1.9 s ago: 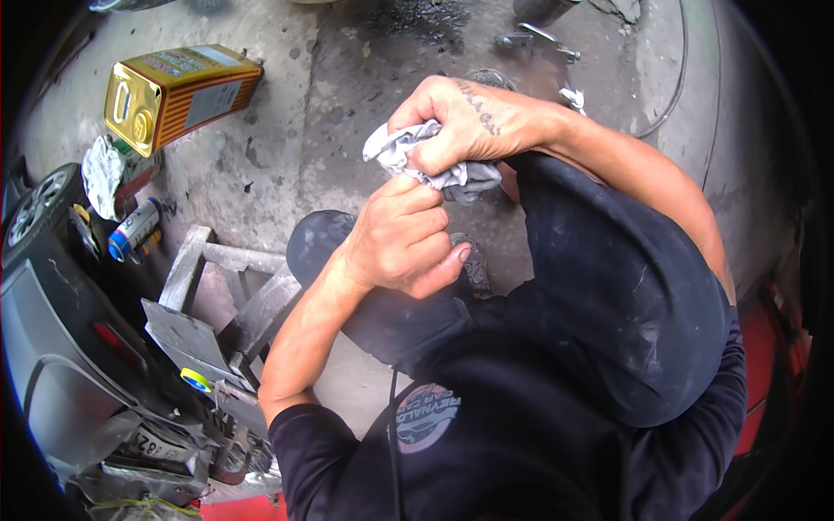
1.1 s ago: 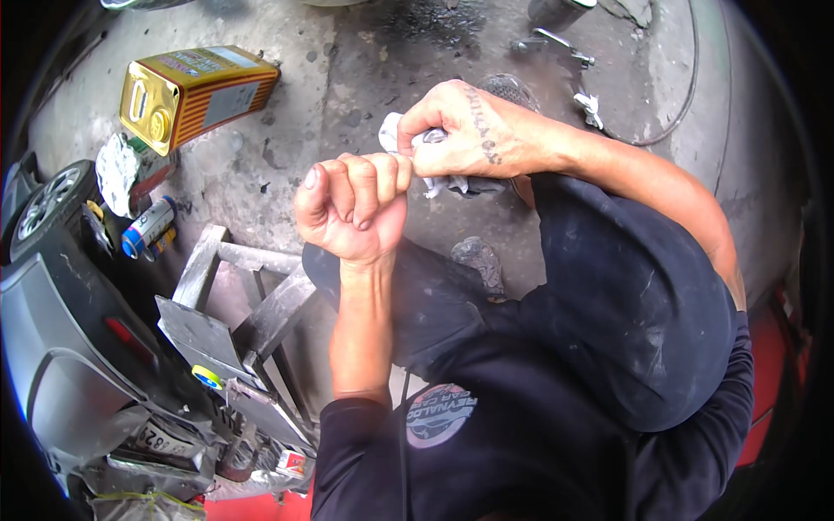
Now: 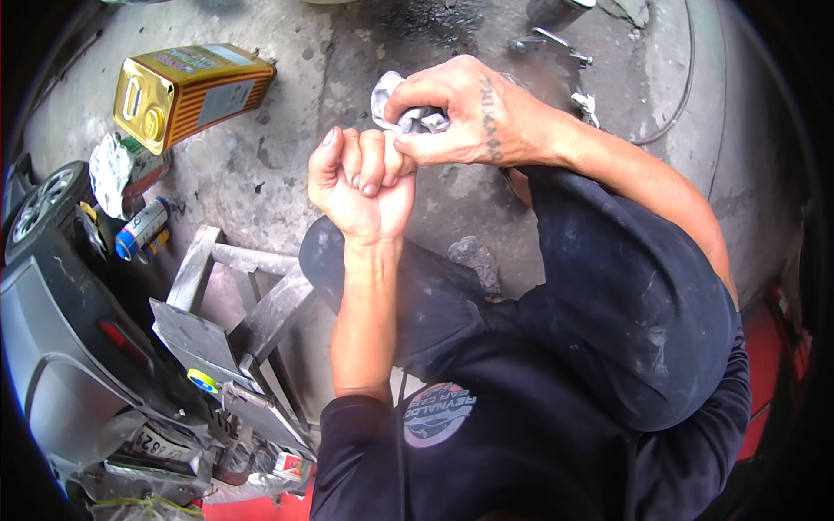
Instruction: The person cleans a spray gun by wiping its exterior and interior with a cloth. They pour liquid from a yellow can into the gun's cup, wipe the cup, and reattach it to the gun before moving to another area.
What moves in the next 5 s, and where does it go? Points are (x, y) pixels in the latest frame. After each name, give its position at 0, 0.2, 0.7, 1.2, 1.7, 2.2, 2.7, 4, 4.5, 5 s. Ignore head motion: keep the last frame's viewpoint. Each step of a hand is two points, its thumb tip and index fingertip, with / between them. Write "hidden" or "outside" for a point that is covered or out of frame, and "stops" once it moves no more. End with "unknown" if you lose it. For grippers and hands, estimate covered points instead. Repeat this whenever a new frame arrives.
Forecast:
grey-white cleaning cloth: (412, 113) (415, 109) (420, 113) (430, 118) (429, 118) (435, 117) (373, 136) (402, 95) (369, 128) (442, 75)
metal spray gun with cup: (550, 34) (550, 34) (550, 34) (550, 34) (550, 34) (550, 34) (550, 34) (550, 34) (550, 34) (532, 42)
round white cup lid: (581, 1) (581, 1) (581, 1) (581, 1) (581, 1) (581, 1) (581, 1) (581, 1) (581, 1) outside
left hand: (327, 131)/(348, 183) (338, 128)/(355, 180) (342, 126)/(358, 180) (347, 130)/(363, 183) (340, 127)/(355, 179) (342, 125)/(356, 179) (340, 110)/(368, 103) (379, 97)/(418, 105) (309, 91)/(332, 88) (400, 56)/(429, 48)
right hand: (413, 142)/(405, 119) (414, 145)/(407, 116) (422, 141)/(408, 118) (429, 139)/(417, 125) (427, 141)/(414, 125) (431, 137)/(417, 123) (375, 152)/(372, 127) (396, 81)/(381, 71) (570, 60)/(567, 46) (538, 87)/(538, 83)

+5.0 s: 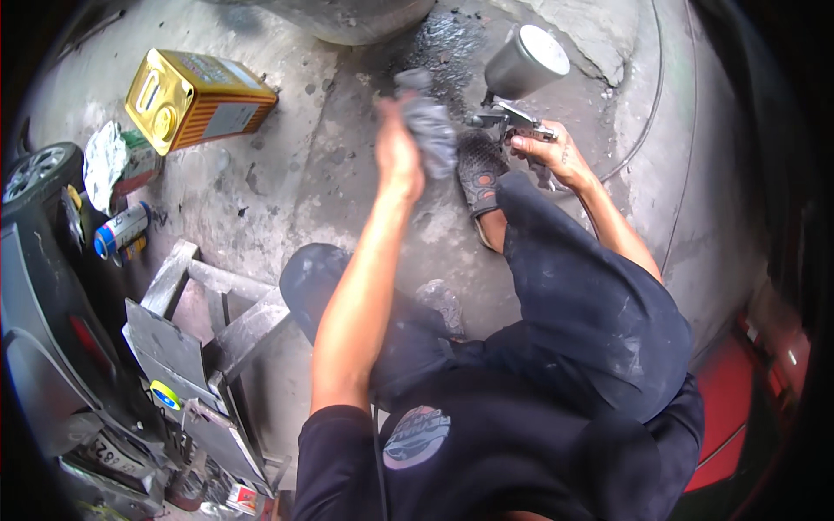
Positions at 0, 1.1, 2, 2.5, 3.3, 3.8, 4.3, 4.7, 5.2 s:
grey-white cleaning cloth: (427, 126) (418, 174) (404, 180) (399, 177) (417, 141) (538, 118) (524, 112) (522, 108) (491, 92)
metal spray gun with cup: (511, 102) (446, 134) (421, 132) (415, 125) (505, 95) (505, 95) (500, 95) (502, 87) (523, 78)
round white cup lid: (543, 49) (451, 80) (413, 78) (402, 75) (508, 47) (508, 47) (512, 49) (512, 26) (466, 89)
left hand: (393, 105)/(419, 100) (402, 130)/(411, 145) (383, 138)/(389, 154) (377, 137)/(377, 151) (386, 114)/(404, 108) (511, 60)/(517, 23) (496, 60)/(523, 48) (519, 53)/(528, 19) (479, 106)/(457, 60)
right hand: (511, 142)/(512, 139) (465, 173)/(465, 161) (442, 170)/(441, 155) (443, 161)/(433, 137) (544, 128)/(542, 93) (548, 139)/(539, 106) (536, 133)/(524, 107) (537, 128)/(528, 103) (493, 93)/(490, 84)

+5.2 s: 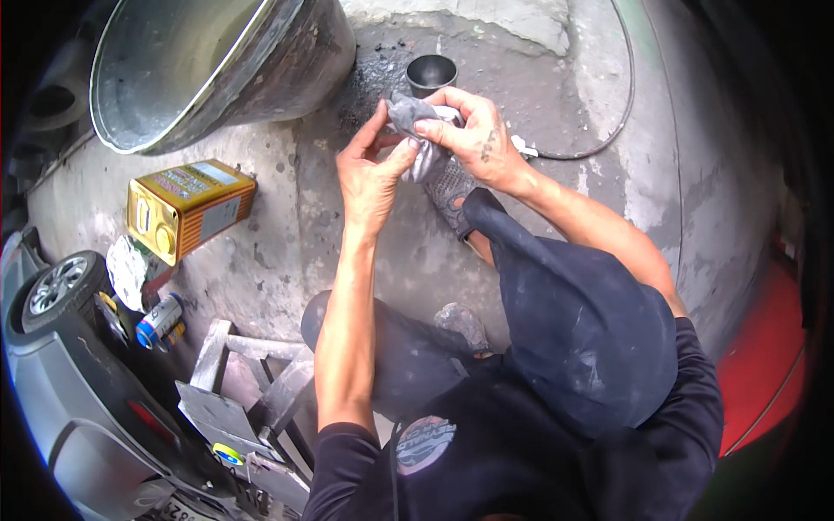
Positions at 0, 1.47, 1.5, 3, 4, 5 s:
grey-white cleaning cloth: (420, 128) (393, 138) (394, 142) (413, 138) (430, 220) (488, 67)
round white cup lid: (401, 130) (377, 167) (378, 168) (399, 167) (375, 178) (316, 182)
left hand: (415, 144)/(385, 104) (405, 177)/(370, 136) (406, 180)/(373, 138) (427, 183)/(388, 136) (381, 176)/(375, 160) (340, 180)/(307, 158)
right hand: (418, 129)/(420, 117) (391, 149)/(386, 124) (394, 150)/(389, 125) (412, 147)/(408, 124) (399, 202)/(404, 206) (504, 73)/(488, 56)

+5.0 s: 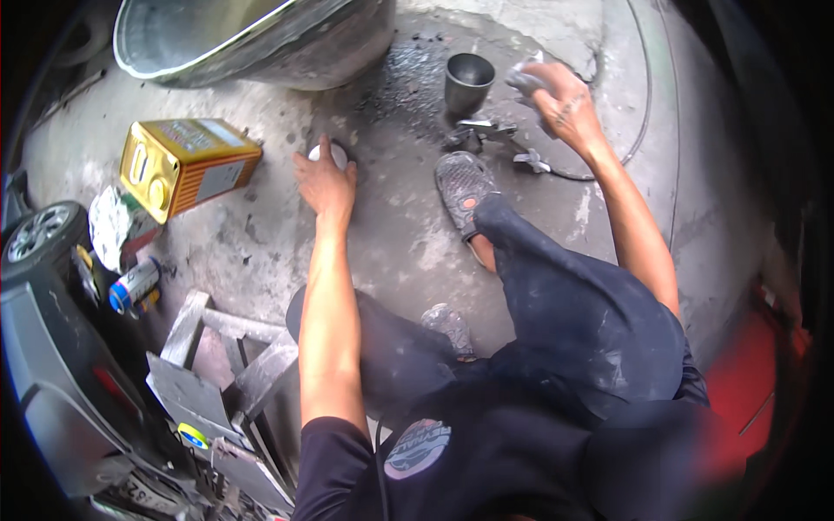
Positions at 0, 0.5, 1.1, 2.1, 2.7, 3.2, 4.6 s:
grey-white cleaning cloth: (528, 78) (515, 78) (469, 98) (522, 153) (502, 94) (491, 101) hidden
metal spray gun with cup: (472, 112) (501, 136) (499, 137) (491, 144) (491, 147) (494, 161) (490, 154)
left hand: (351, 161)/(322, 133) (500, 109)/(470, 77) (516, 131)/(495, 91) (508, 142)/(484, 106) (497, 134)/(484, 103) (510, 156)/(493, 111) (502, 153)/(455, 88)
right hand: (542, 88)/(529, 68) (483, 87)/(484, 90) (535, 95)/(506, 91) (516, 113)/(521, 107) (511, 143)/(516, 143) (535, 158)/(510, 147) (494, 111)/(473, 105)

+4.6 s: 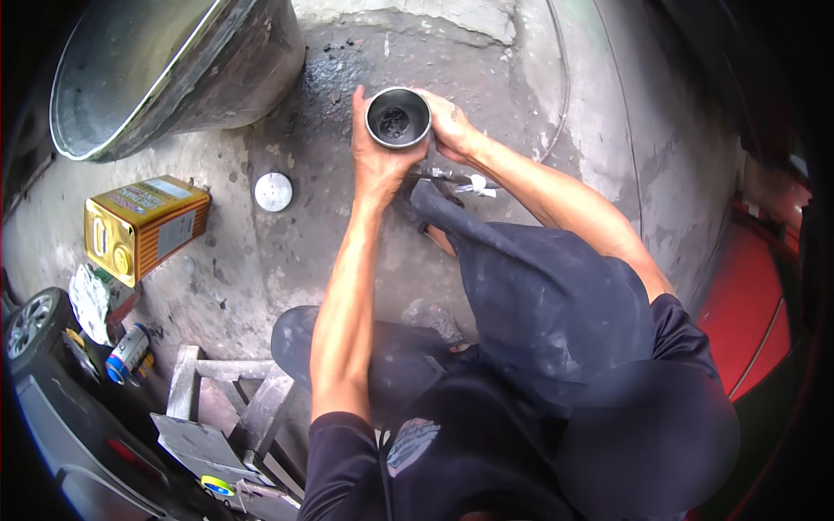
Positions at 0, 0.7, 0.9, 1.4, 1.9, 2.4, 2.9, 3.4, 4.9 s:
grey-white cleaning cloth: hidden (447, 112) (431, 115) (321, 176) (336, 173) (317, 154) (339, 150) (323, 153) (301, 179)
metal spray gun with cup: (404, 141) (393, 105) (390, 106) (390, 106) (386, 110) (384, 110) (372, 106) (345, 114) (352, 172)
left hand: (430, 137)/(368, 87) (410, 99)/(378, 80) (377, 107)/(351, 95) (294, 151)/(298, 144) (300, 159)/(312, 144) (298, 127)/(311, 112) (320, 118)/(328, 107) (306, 129)/(316, 117) (143, 248)/(164, 201)
right hand: (415, 99)/(394, 98) (457, 78)/(443, 78) (440, 83)/(423, 83) (431, 120)/(424, 100) (416, 141)/(415, 137) (456, 113)/(427, 104) (435, 102)/(428, 106) (423, 106)/(416, 107) (408, 181)/(380, 168)

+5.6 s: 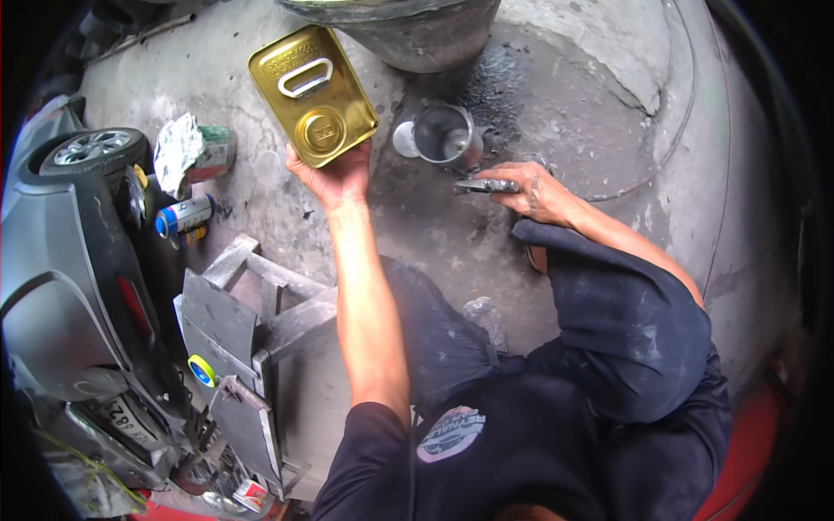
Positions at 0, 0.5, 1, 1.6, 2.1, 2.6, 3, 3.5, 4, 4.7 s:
metal spray gun with cup: (463, 159) (425, 169) (430, 172) (435, 173) (437, 172) (439, 169) (443, 167) (470, 156) (516, 144) (514, 147)
yellow paint thinner can: (313, 96) (282, 123) (274, 120) (287, 124) (295, 122) (301, 119) (305, 109) (265, 124) (276, 127) (276, 127)
left hand: (290, 144)/(312, 108) (260, 175)/(279, 129) (262, 175)/(282, 130) (269, 172)/(281, 125) (272, 168)/(286, 122) (273, 163)/(296, 116) (281, 151)/(307, 113) (270, 152)/(304, 118) (417, 135)/(410, 114) (490, 153)/(500, 171)
right hand: (500, 199)/(480, 175) (471, 204)/(452, 184) (471, 208)/(453, 188) (478, 210)/(459, 188) (481, 209)/(462, 187) (481, 207)/(461, 185) (483, 204)/(462, 182) (503, 198)/(485, 174) (527, 190)/(518, 162) (535, 191)/(522, 168)

